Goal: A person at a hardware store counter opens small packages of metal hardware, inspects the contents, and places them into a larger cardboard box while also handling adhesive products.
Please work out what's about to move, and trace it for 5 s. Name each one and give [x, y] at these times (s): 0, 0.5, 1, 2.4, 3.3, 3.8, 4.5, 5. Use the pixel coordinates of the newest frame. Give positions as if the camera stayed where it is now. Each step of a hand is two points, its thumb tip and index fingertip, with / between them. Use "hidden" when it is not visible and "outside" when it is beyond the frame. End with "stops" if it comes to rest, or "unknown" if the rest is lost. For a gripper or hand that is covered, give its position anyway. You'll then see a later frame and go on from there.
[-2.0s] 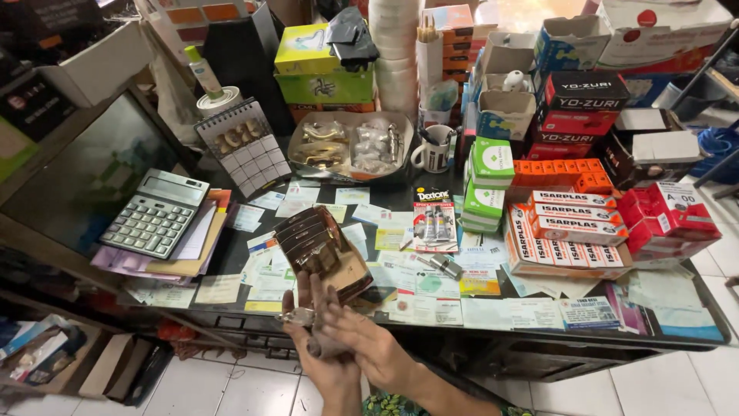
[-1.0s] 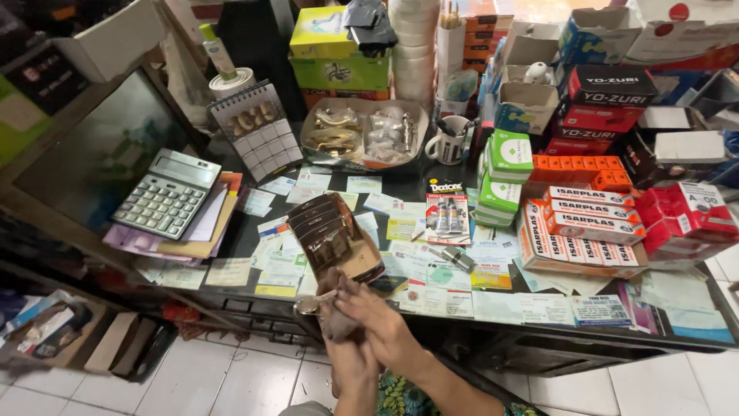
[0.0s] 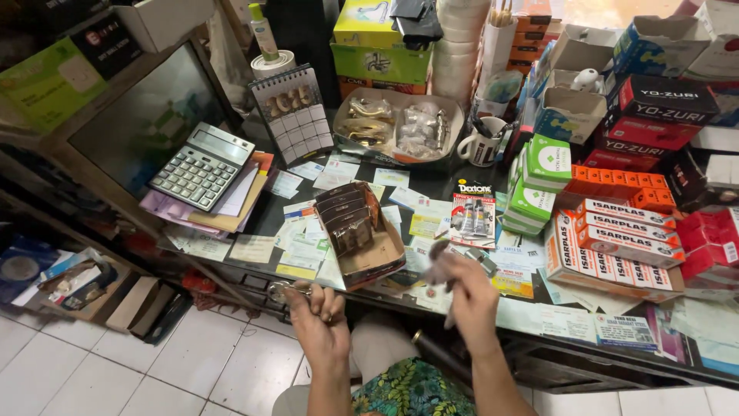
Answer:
silver lock cylinder with keys: [284, 291] [386, 295] [386, 304] [347, 310] [351, 313] [348, 305] stops
left hand: [288, 289]/[303, 286] [400, 302]/[407, 293] [391, 314]/[391, 305] [350, 317]/[343, 303] [344, 311]/[350, 300] [342, 305]/[339, 296] [346, 304]/[344, 294] [345, 297]/[348, 292]
right hand: [455, 279]/[438, 262] [395, 298]/[393, 287] [405, 292]/[402, 284] [369, 312]/[370, 309] [363, 323]/[364, 330] [360, 315]/[364, 331] [363, 319]/[364, 331] [363, 319]/[367, 318]

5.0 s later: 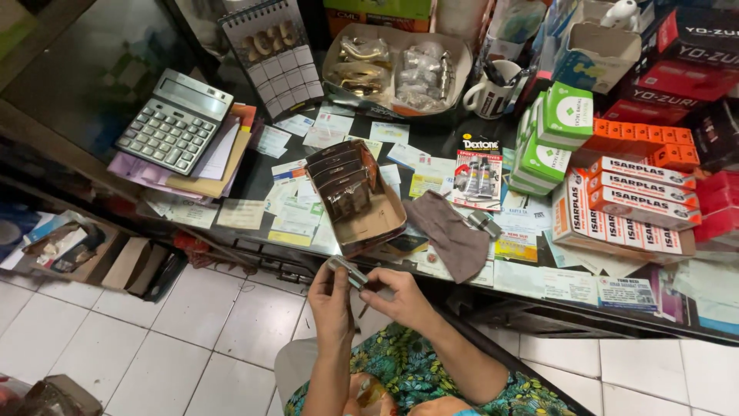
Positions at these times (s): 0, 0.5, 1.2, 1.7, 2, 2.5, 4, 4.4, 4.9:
silver lock cylinder with keys: [348, 273] [350, 267] [344, 271] [349, 271] [354, 272] [352, 271] [370, 215] [376, 217] [376, 224]
brown cloth: [449, 235] [449, 235] [449, 235] [449, 235] [449, 235] [449, 235] [437, 214] [447, 236] [447, 236]
left hand: [342, 268]/[344, 261] [347, 265]/[341, 258] [342, 264]/[335, 257] [346, 267]/[339, 257] [349, 268]/[343, 258] [362, 272]/[345, 259] [364, 225]/[365, 201] [371, 222]/[380, 206] [370, 217]/[378, 204]
right hand: [361, 293]/[365, 290] [366, 285]/[367, 290] [365, 282]/[361, 294] [365, 294]/[368, 292] [363, 293]/[370, 288] [363, 291]/[371, 286] [435, 225]/[435, 213] [469, 229]/[473, 218] [480, 234]/[488, 220]

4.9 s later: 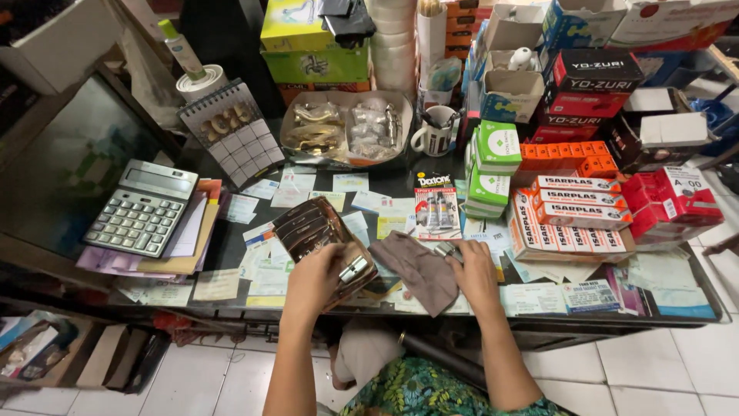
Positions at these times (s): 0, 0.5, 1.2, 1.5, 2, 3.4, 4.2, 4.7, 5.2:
brown cloth: [417, 270] [417, 270] [417, 270] [417, 270] [373, 247] [341, 317] [478, 268] [382, 245] [349, 204]
left hand: [340, 263]/[345, 250] [328, 285]/[330, 270] [279, 270]/[254, 259] [283, 269]/[257, 255] [285, 270]/[261, 254] [282, 267]/[269, 258] [284, 271]/[273, 260] stops
right hand: [448, 260]/[452, 245] [441, 254]/[445, 241] [340, 271]/[336, 268] [329, 268]/[323, 262] [384, 258]/[371, 242] [367, 323]/[342, 311] [475, 290]/[470, 268] [389, 266]/[367, 243] [357, 216]/[338, 204]

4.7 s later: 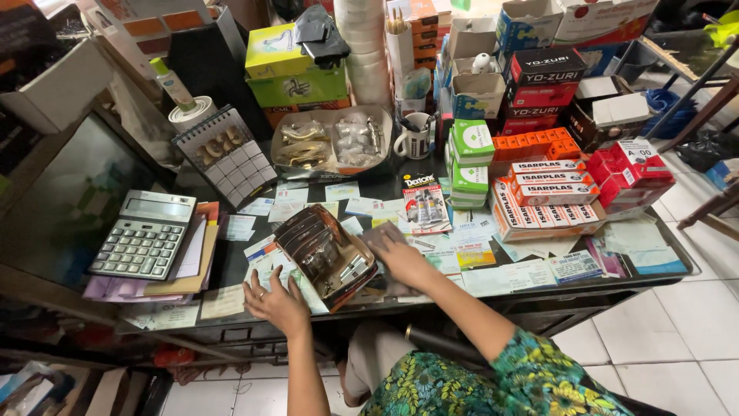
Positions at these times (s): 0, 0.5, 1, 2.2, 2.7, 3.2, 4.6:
brown cloth: [382, 244] [347, 211] [370, 237] [342, 361] [301, 294] [267, 249] [317, 212]
open cardboard box of brown hardware packets: [326, 257] [326, 257] [326, 257] [326, 257] [326, 257] [326, 259] [371, 236]
left hand: [292, 281]/[281, 272] [293, 281]/[282, 271] [292, 281]/[281, 270] [320, 343]/[310, 328] [308, 309]/[294, 288] [281, 270]/[273, 242] [331, 227]/[326, 211]
right hand: [390, 263]/[368, 245] [355, 223]/[335, 214] [380, 252]/[362, 243] [342, 349]/[320, 338] [345, 315]/[331, 304] [367, 289]/[363, 258] [396, 268]/[393, 250]

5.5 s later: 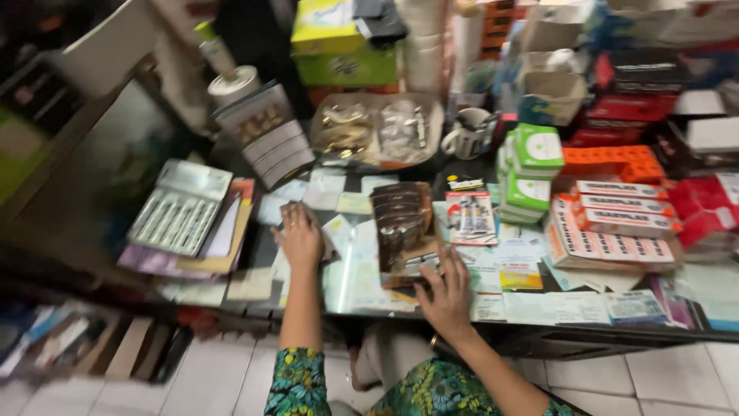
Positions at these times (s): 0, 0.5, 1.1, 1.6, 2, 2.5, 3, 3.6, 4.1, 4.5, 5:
brown cloth: [312, 235] [304, 246] stops
Dextone epoxy adhesive pack: [470, 210] [470, 210] [470, 210] [466, 214] [467, 212] [470, 214] [735, 148] [695, 118] [704, 151] outside outside
left hand: [314, 223]/[302, 206] [315, 246]/[304, 224] stops
right hand: [416, 283]/[421, 267] [470, 249]/[477, 236] [480, 252]/[484, 246] [463, 243]/[486, 227] [467, 247]/[498, 220] [478, 240]/[488, 225] [624, 218]/[659, 227] [617, 201]/[634, 211] [618, 232]/[650, 242] [645, 259]/[674, 283] [651, 273]/[692, 302]

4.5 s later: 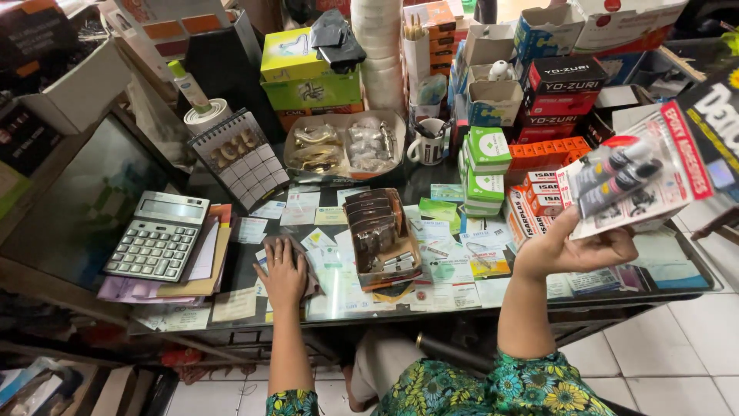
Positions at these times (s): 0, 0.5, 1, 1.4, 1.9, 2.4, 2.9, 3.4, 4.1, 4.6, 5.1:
Dextone epoxy adhesive pack: [658, 162] [671, 204] [666, 205] [665, 190] [639, 71] [642, 74] [677, 86] [579, 123] [457, 210] [470, 211] [473, 190]
left hand: [301, 256]/[287, 238] [302, 255]/[287, 238] [302, 256]/[287, 238] [301, 255]/[287, 238] [301, 256]/[288, 238] [301, 256]/[288, 238] [305, 254]/[288, 239] [315, 256]/[291, 239] [431, 235]/[405, 203] [471, 203]/[431, 175] [448, 195]/[462, 180]
right hand: [582, 213]/[607, 228] [590, 226]/[624, 243] [582, 228]/[626, 242] [583, 215]/[615, 232] [586, 143]/[582, 156] [591, 140]/[587, 155] [611, 155]/[609, 163] [548, 176]/[606, 153] [476, 250]/[492, 215] [479, 254]/[493, 250] [507, 240]/[491, 234]

